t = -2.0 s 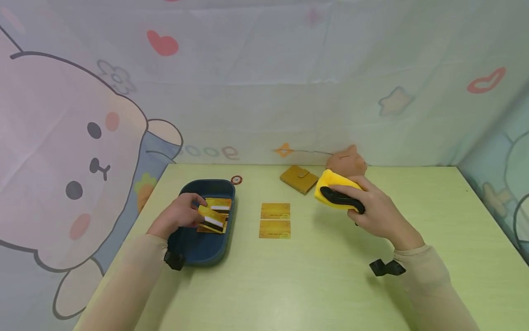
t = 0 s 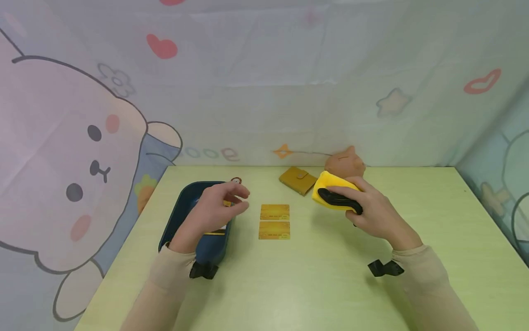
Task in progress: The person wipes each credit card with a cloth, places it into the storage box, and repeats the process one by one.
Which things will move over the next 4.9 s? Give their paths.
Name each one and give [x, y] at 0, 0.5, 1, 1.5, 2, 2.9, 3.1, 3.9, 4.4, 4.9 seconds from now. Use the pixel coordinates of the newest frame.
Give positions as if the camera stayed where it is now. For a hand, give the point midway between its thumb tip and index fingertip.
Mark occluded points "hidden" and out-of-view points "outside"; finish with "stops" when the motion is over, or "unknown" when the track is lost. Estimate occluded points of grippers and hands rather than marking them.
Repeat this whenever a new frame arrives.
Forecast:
yellow cleaning cloth with black handle: [336, 193] [336, 193] [335, 193] [335, 194] [333, 195] [332, 196] [332, 196] [321, 202] [306, 213] [310, 210]
gold credit card: [274, 230] [274, 230] [277, 230] [276, 231] [277, 232] [278, 233] [281, 234] [287, 210] hidden hidden
left hand: [248, 199] [284, 221] [270, 226] [269, 227] [270, 230] [272, 229] [273, 227] [277, 203] [290, 203] [289, 200]
right hand: [333, 199] [333, 198] [332, 199] [332, 199] [330, 199] [329, 200] [329, 200] [319, 206] [304, 214] [308, 214]

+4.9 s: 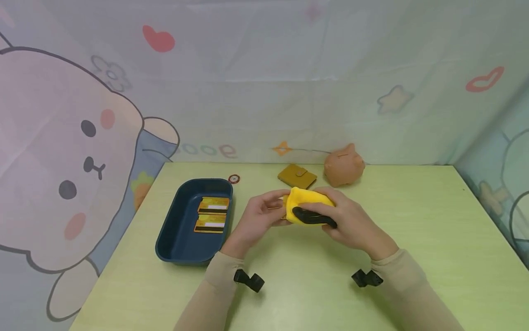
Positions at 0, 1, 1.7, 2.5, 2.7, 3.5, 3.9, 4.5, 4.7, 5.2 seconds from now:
yellow cleaning cloth with black handle: [310, 209] [328, 196] [319, 200] [319, 200] [316, 203] [310, 209] [321, 203] [330, 198] [333, 194] [334, 193]
gold credit card: hidden [293, 205] [297, 212] [302, 215] [304, 217] [297, 210] [293, 206] [292, 199] [292, 199] [282, 198]
left hand: [288, 198] [280, 197] [287, 205] [292, 209] [291, 204] [291, 200] [285, 198] [278, 194] [277, 195] [268, 193]
right hand: [308, 213] [325, 201] [317, 203] [316, 203] [314, 205] [307, 212] [318, 207] [327, 203] [331, 199] [330, 199]

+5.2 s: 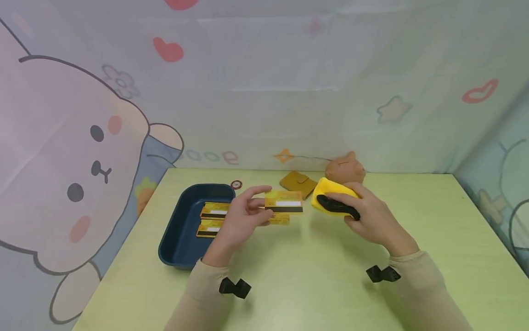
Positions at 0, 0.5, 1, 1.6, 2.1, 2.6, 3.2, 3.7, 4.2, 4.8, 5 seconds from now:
gold credit card: [283, 202] [240, 190] [204, 212] [201, 242] [207, 244] stops
left hand: [270, 197] [230, 186] [197, 203] [198, 230] [202, 230] [203, 230] [250, 211] [281, 218] [274, 209] stops

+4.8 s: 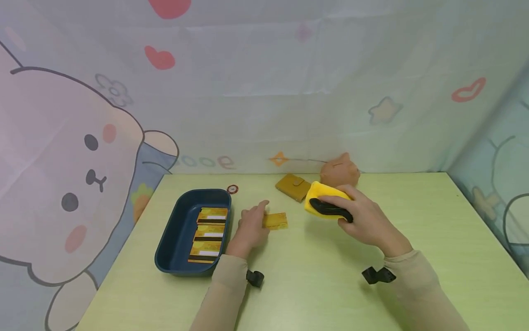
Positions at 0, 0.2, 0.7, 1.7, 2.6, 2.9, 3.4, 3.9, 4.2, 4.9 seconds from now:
yellow cleaning cloth with black handle: [327, 202] [327, 203] [327, 203] [326, 204] [317, 209] [306, 215] [309, 214] [321, 208] [327, 205] [333, 197]
gold credit card: [274, 221] [274, 221] [275, 223] [278, 222] [290, 217] [290, 215] [291, 212] [291, 209] stops
left hand: [267, 212] [267, 212] [270, 216] [272, 216] [286, 210] [294, 211] [289, 207] [283, 203] [279, 201] [277, 203]
right hand: [324, 207] [324, 207] [324, 207] [323, 208] [313, 213] [303, 218] [305, 217] [318, 212] [324, 209] [328, 202]

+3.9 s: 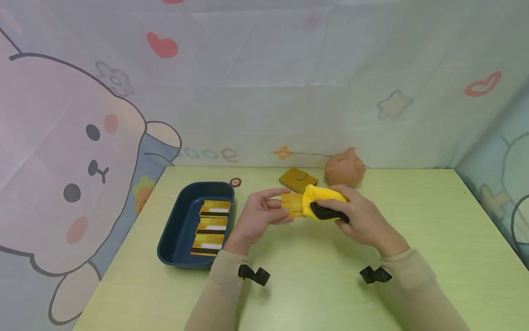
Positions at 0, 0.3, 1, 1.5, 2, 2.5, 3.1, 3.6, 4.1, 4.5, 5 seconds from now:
yellow cleaning cloth with black handle: [326, 204] [331, 201] [337, 193] [337, 192] [327, 199] [313, 208] [319, 205] [328, 203] [335, 198] [338, 194] [342, 192]
gold credit card: [295, 205] [293, 202] [292, 202] [297, 205] [301, 205] [297, 203] [293, 201] [296, 200] [294, 199] [290, 197] [265, 200]
left hand: [286, 199] [283, 196] [281, 199] [285, 202] [289, 201] [299, 202] [292, 198] [285, 194] [281, 194] [277, 193] [253, 192]
right hand: [322, 208] [328, 205] [333, 198] [334, 198] [324, 203] [310, 211] [316, 209] [324, 206] [332, 201] [334, 199] [337, 196]

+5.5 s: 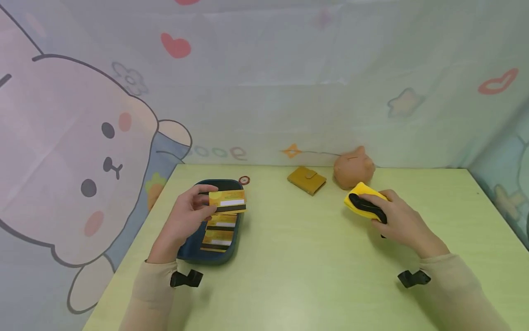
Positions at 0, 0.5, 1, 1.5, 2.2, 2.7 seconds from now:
yellow cleaning cloth with black handle: [366, 203] [382, 208] [382, 215] stops
gold credit card: [227, 201] [212, 226] [217, 238] stops
left hand: [219, 196] [206, 216] [210, 227] [211, 229] [210, 224] [214, 217]
right hand: [359, 206] [370, 210] [371, 215] [366, 216] stops

